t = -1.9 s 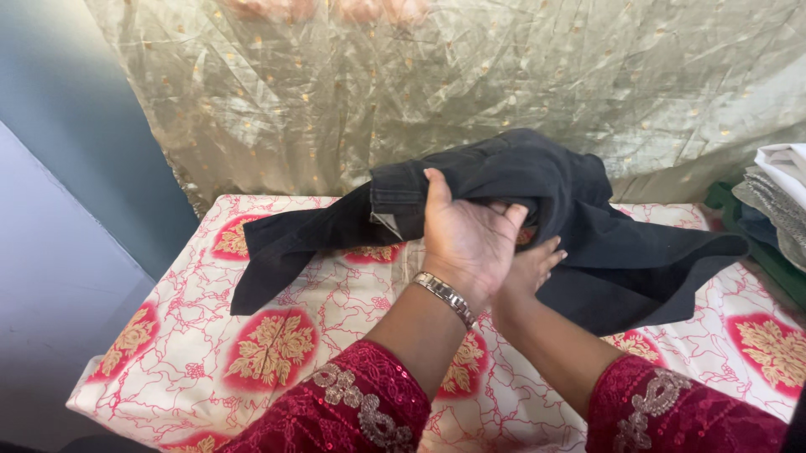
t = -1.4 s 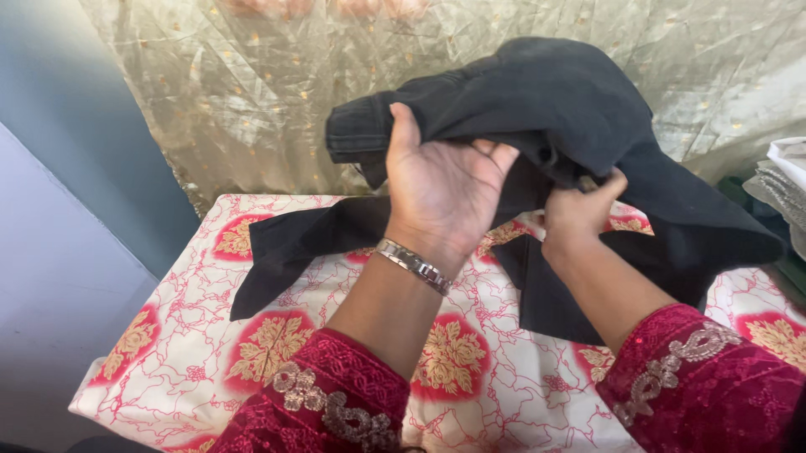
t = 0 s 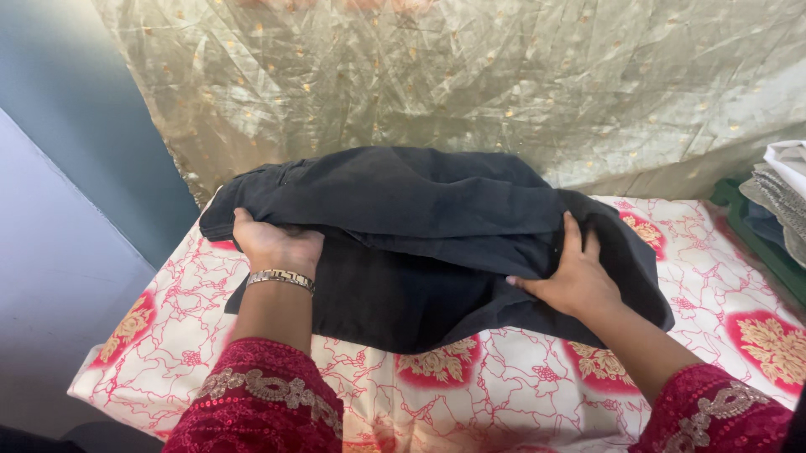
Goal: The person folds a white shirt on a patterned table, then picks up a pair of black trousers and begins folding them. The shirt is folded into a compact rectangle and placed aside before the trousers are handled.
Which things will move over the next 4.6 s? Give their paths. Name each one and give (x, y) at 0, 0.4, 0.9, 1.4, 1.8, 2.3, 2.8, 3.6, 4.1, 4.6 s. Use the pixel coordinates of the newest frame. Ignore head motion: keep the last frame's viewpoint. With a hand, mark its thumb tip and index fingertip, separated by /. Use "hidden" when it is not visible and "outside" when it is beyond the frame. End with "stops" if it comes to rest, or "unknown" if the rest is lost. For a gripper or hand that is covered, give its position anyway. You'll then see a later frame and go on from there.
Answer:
black trousers: (435, 239) (434, 223) (444, 177) (410, 244) (413, 245) (397, 229) (386, 213) (423, 235) (418, 238) (413, 230)
left hand: (238, 210)/(276, 176) (229, 213)/(274, 173) (190, 232)/(224, 181) (304, 260)/(328, 272) (477, 255)/(478, 287) (449, 199)/(488, 202) (433, 169)/(480, 176) (412, 268)/(382, 261) (406, 271)/(379, 253) (403, 267)/(374, 252)
right hand: (519, 279)/(571, 212) (536, 239)/(535, 224) (543, 203)/(537, 163) (522, 225)/(528, 213) (523, 298)/(540, 241) (483, 252)/(564, 193) (504, 253)/(557, 194) (566, 239)/(635, 185) (616, 264)/(671, 239) (622, 238)/(630, 226)

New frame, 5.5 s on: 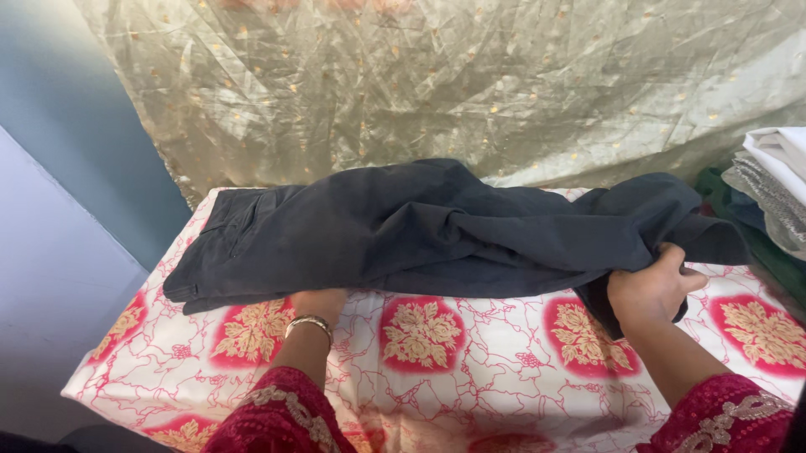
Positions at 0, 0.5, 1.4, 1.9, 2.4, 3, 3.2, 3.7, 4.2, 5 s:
black trousers: (428, 237) (429, 238) (405, 241) (396, 243) (399, 246) (399, 242) (398, 244) (401, 252) (411, 258) (420, 263)
left hand: (344, 266)/(314, 252) (285, 254)/(294, 255) (264, 258)/(276, 281) (239, 263)/(251, 274) (306, 282)/(277, 238) (368, 283)/(371, 274) (367, 287)/(366, 277) (391, 314)/(391, 280) (395, 319)/(386, 272) (438, 247)/(427, 227)
right hand: (619, 265)/(665, 244) (608, 274)/(653, 250) (598, 283)/(620, 261) (607, 281)/(639, 272) (659, 227)/(633, 235) (656, 251)/(682, 236) (673, 274)/(696, 261) (671, 274)/(716, 298) (710, 266)/(751, 272) (660, 264)/(697, 270)

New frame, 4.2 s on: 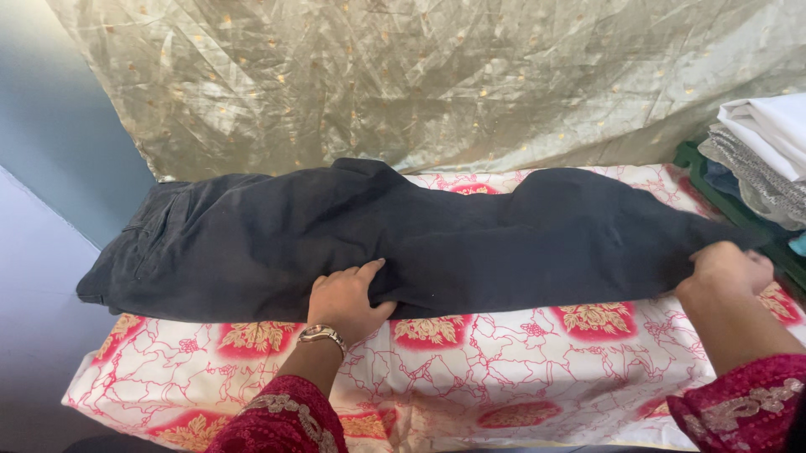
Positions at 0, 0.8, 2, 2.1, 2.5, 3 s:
left hand: (390, 306)/(378, 261) (430, 232)/(417, 214) (448, 231)/(426, 223) (448, 229)/(425, 222) (449, 230)/(425, 222) (393, 202)/(381, 182)
right hand: (693, 236)/(731, 239) (644, 237)/(679, 241) (666, 220)/(683, 206) (665, 219)/(685, 205) (637, 219)/(667, 220) (643, 191)/(651, 163)

